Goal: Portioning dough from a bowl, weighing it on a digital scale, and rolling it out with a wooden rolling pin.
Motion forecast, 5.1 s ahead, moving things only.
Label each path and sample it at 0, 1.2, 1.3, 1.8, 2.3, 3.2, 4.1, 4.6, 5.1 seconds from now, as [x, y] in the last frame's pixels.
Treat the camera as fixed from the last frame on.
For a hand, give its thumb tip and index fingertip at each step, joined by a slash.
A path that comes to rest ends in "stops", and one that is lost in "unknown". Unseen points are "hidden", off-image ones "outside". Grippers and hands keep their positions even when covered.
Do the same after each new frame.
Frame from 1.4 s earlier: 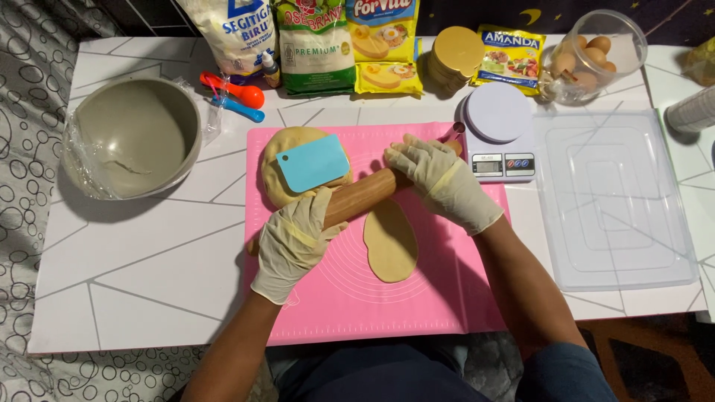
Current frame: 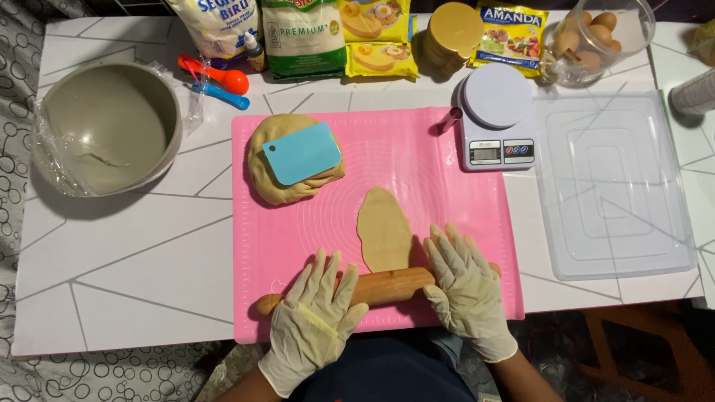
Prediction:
wooden rolling pin: [379, 288] [378, 296] [379, 300] [376, 273] [367, 246] [367, 248] [369, 264] [350, 217] [345, 201]
left hand: [364, 306]/[353, 263] [350, 315]/[342, 279] [352, 324]/[335, 288] [351, 302]/[333, 271] [342, 248]/[334, 202] [352, 251]/[320, 199] [364, 296]/[333, 237] [299, 175]/[248, 140] [270, 138]/[259, 124]
right hand: [426, 286]/[426, 239] [426, 300]/[419, 259] [425, 305]/[421, 269] [439, 269]/[414, 241] [391, 235]/[397, 181] [391, 239]/[401, 180] [401, 261]/[405, 210] [366, 168]/[365, 125] [358, 127]/[363, 103]

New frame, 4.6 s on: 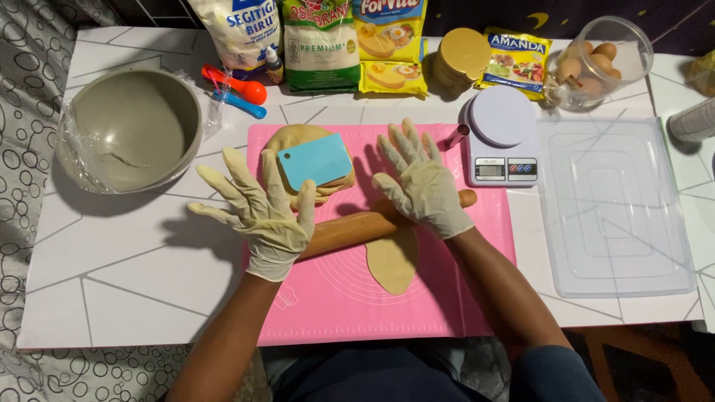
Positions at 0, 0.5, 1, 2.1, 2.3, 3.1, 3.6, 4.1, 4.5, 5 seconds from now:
wooden rolling pin: [360, 227] [355, 211] [369, 244] [372, 234] [367, 222] [375, 262] [356, 224] [358, 227] [375, 260] [383, 279]
left hand: [313, 183]/[268, 148] [289, 147]/[279, 134] [356, 245]/[332, 196] [358, 218]/[324, 166] [350, 192]/[309, 143] [385, 308]/[349, 247] [342, 204]/[288, 163] [344, 221]/[305, 176] [382, 312]/[349, 243] [388, 352]/[362, 280]
right hand: [376, 181]/[377, 139] [370, 141]/[375, 119] [385, 218]/[394, 171] [385, 211]/[388, 165] [375, 191]/[379, 149] [399, 275]/[401, 215] [355, 187]/[355, 140] [363, 190]/[372, 139] [398, 262]/[408, 203] [421, 307]/[422, 249]

